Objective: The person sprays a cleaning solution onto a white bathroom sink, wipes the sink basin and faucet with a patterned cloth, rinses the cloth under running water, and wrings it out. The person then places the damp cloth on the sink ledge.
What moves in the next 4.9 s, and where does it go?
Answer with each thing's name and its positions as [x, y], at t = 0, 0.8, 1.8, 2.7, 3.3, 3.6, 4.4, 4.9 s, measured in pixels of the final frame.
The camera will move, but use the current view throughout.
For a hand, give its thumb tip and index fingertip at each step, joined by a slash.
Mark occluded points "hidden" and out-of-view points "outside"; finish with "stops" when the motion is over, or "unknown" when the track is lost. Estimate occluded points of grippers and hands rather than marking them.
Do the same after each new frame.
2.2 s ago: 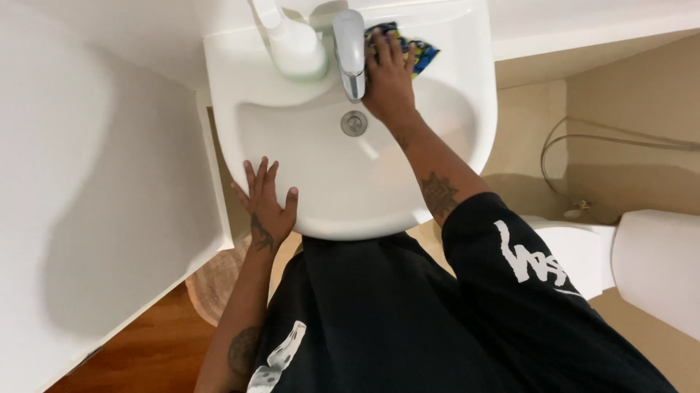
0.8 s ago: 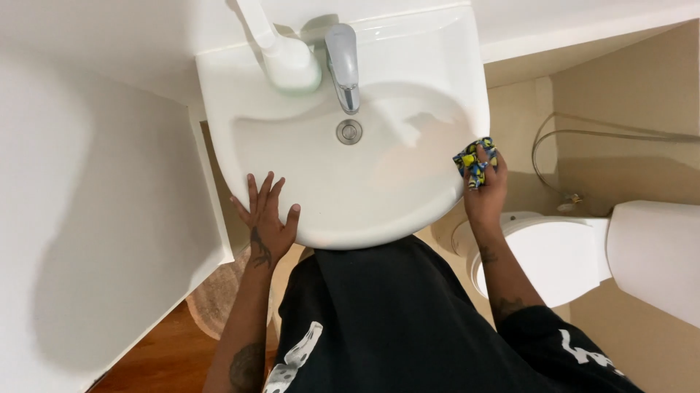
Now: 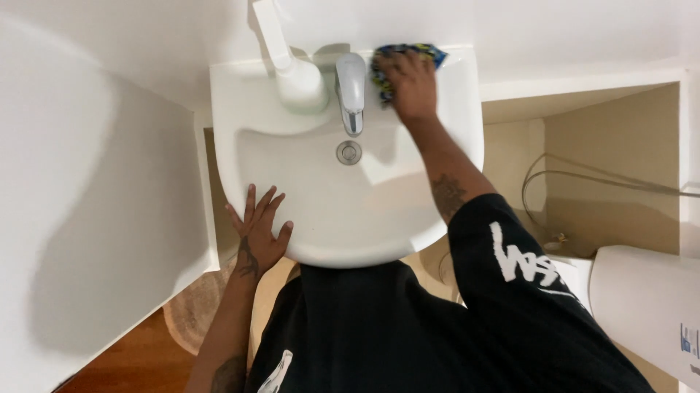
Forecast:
blue and yellow patterned cloth: [402, 66] [452, 217] [225, 136] [245, 124] [254, 168] [343, 137] [242, 145] [276, 163]
left hand: [290, 220]/[284, 195] [295, 225]/[290, 203] [219, 283]/[217, 268] [227, 252]/[227, 240] [229, 271]/[229, 260] [215, 268]/[216, 256] [225, 283]/[225, 270] [229, 272]/[229, 260]
right hand: [394, 75]/[385, 51] [433, 227]/[436, 210] [225, 167]/[199, 127] [259, 141]/[239, 104] [264, 178]/[246, 144] [344, 128]/[362, 126] [251, 161]/[237, 136] [274, 170]/[268, 146]

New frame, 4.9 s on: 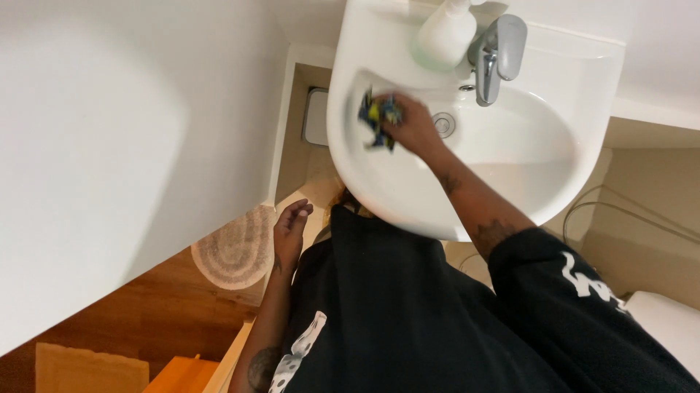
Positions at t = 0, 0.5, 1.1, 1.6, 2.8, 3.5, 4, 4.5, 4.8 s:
blue and yellow patterned cloth: [380, 118] [348, 156] [531, 145] [378, 152] [503, 138] [517, 143] [370, 108] [384, 94] [450, 121]
folded blue and yellow patterned cloth: hidden hidden hidden hidden hidden hidden hidden [354, 91] [417, 119]
left hand: [303, 212]/[304, 201] [303, 216]/[301, 204] [358, 120]/[333, 94] [359, 121]/[338, 95] [366, 130]/[354, 107] [359, 130]/[350, 109] [358, 130]/[350, 109] [349, 133]/[343, 115] [355, 131]/[349, 114]
right hand: [375, 124]/[377, 99] [359, 186]/[339, 147] [520, 169]/[512, 154] [362, 166]/[360, 150] [463, 159]/[476, 134] [480, 159]/[494, 136] [348, 116]/[388, 94] [414, 91]/[406, 85] [456, 121]/[456, 109]

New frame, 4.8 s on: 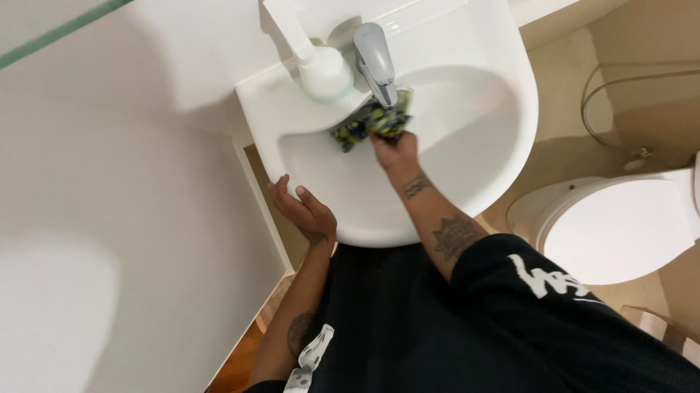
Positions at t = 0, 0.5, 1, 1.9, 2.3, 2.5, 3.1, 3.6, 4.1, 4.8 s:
blue and yellow patterned cloth: [388, 118] [412, 66] [481, 64] [489, 61] [455, 185] [400, 234] [471, 133] [370, 225] [438, 160] [397, 199]
folded blue and yellow patterned cloth: [350, 133] [350, 133] [350, 133] [350, 133] [380, 127] [386, 131] [378, 233] [312, 206] [355, 184] [357, 174]
left hand: [297, 189]/[286, 177] [301, 189]/[290, 177] [300, 188]/[295, 178] [320, 183]/[308, 174] [370, 152]/[373, 131] [383, 158]/[387, 139] [381, 244]/[368, 234] [302, 208]/[304, 205] [356, 189]/[346, 174] [399, 191]/[383, 168]
right hand: [394, 115]/[387, 105] [413, 68]/[429, 81] [481, 70]/[485, 76] [489, 83]/[479, 44] [457, 185]/[460, 181] [408, 223]/[398, 213] [469, 143]/[466, 114] [383, 226]/[372, 208] [473, 158]/[436, 153] [411, 190]/[401, 163]

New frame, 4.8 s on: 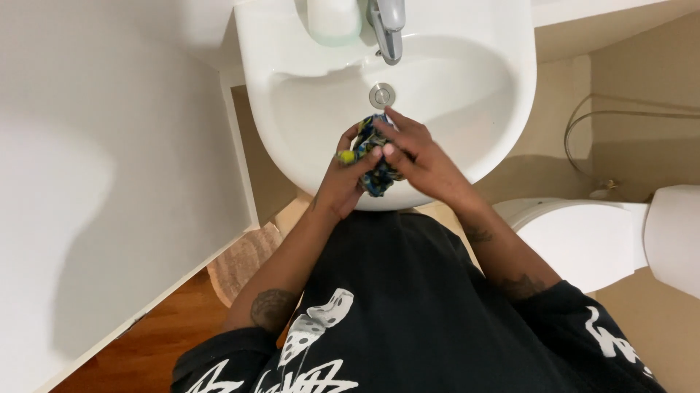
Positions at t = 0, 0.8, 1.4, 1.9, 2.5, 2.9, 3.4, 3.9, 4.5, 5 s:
blue and yellow patterned cloth: [372, 155] [374, 101] [391, 106] [391, 97] [415, 74] [434, 58] [396, 93] [393, 100] [414, 80] [441, 77]
chrome faucet lever: [390, 13] [388, 6] outside stops
left hand: [375, 147]/[364, 125] [371, 81]/[365, 77] [401, 90]/[389, 80] [372, 79]/[371, 83] [388, 105]/[377, 92] [408, 106]/[378, 73] [397, 94]/[387, 84] [388, 94]/[382, 74] [395, 92]/[393, 92] [380, 90]/[388, 82]
right hand: [387, 144]/[383, 116] [417, 17]/outside [409, 98]/[403, 68] [425, 69]/[425, 69] [458, 46]/[453, 49] [457, 40]/[451, 46] [413, 88]/[415, 86] [399, 87]/[398, 83] [447, 63]/[440, 72] [509, 63]/[499, 69]

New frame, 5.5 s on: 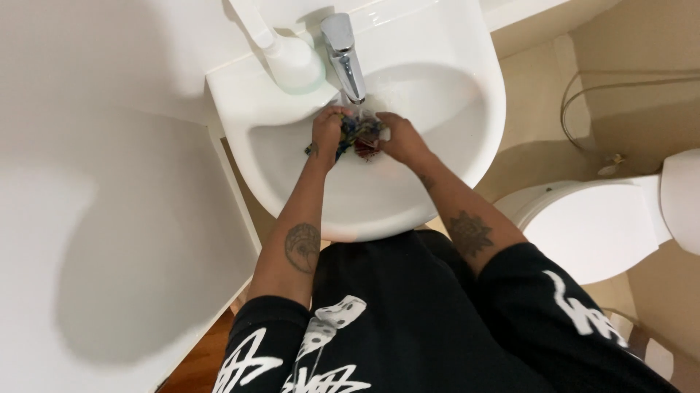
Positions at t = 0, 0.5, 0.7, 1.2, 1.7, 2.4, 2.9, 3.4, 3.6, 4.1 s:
blue and yellow patterned cloth: [357, 130] [356, 145] [354, 140] [353, 134] [364, 109] [365, 118] [358, 132] [357, 137] [355, 143] [351, 152]
left hand: [340, 115]/[350, 109] [353, 158]/[342, 144] [350, 152]/[342, 139] [346, 123]/[345, 120] [359, 98]/[353, 86] [361, 100]/[357, 94] [352, 106]/[358, 105] [337, 114]/[346, 123] [345, 108]/[343, 128] [329, 106]/[330, 135]
right hand: [375, 140]/[376, 111] [372, 136]/[368, 116] [371, 133]/[368, 117] [372, 134]/[369, 123] [375, 114]/[372, 105] [370, 128]/[376, 96] [361, 147]/[366, 147] [362, 163]/[366, 159] [357, 151]/[353, 148] [352, 162]/[363, 158]

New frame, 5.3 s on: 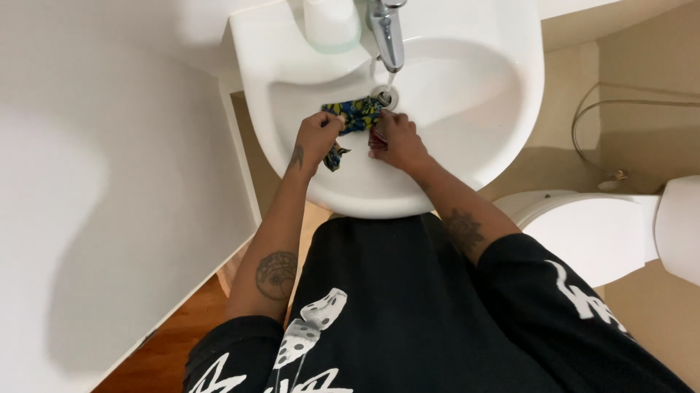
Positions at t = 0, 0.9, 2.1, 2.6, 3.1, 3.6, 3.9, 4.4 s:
blue and yellow patterned cloth: [334, 155] [369, 129] [287, 51] [294, 42] stops
small blue and yellow patterned cloth: hidden hidden [395, 96] [389, 97] [399, 81] [395, 93] [394, 85] [403, 95]
red patterned cloth: [378, 136] [436, 112] [433, 124] stops
left hand: [343, 119]/[343, 127] [378, 131]/[368, 116] [301, 46]/[266, 11] [395, 111]/[386, 81] [383, 77]/[388, 66] [373, 73]/[372, 72] [371, 79]/[370, 74] [393, 92]/[394, 80]
right hand: [378, 148]/[388, 111] [416, 123]/[414, 103] [413, 77]/[402, 74] [401, 81]/[400, 76] [420, 79]/[418, 71] [424, 83]/[415, 82] [423, 83]/[424, 79] [406, 82]/[402, 74]

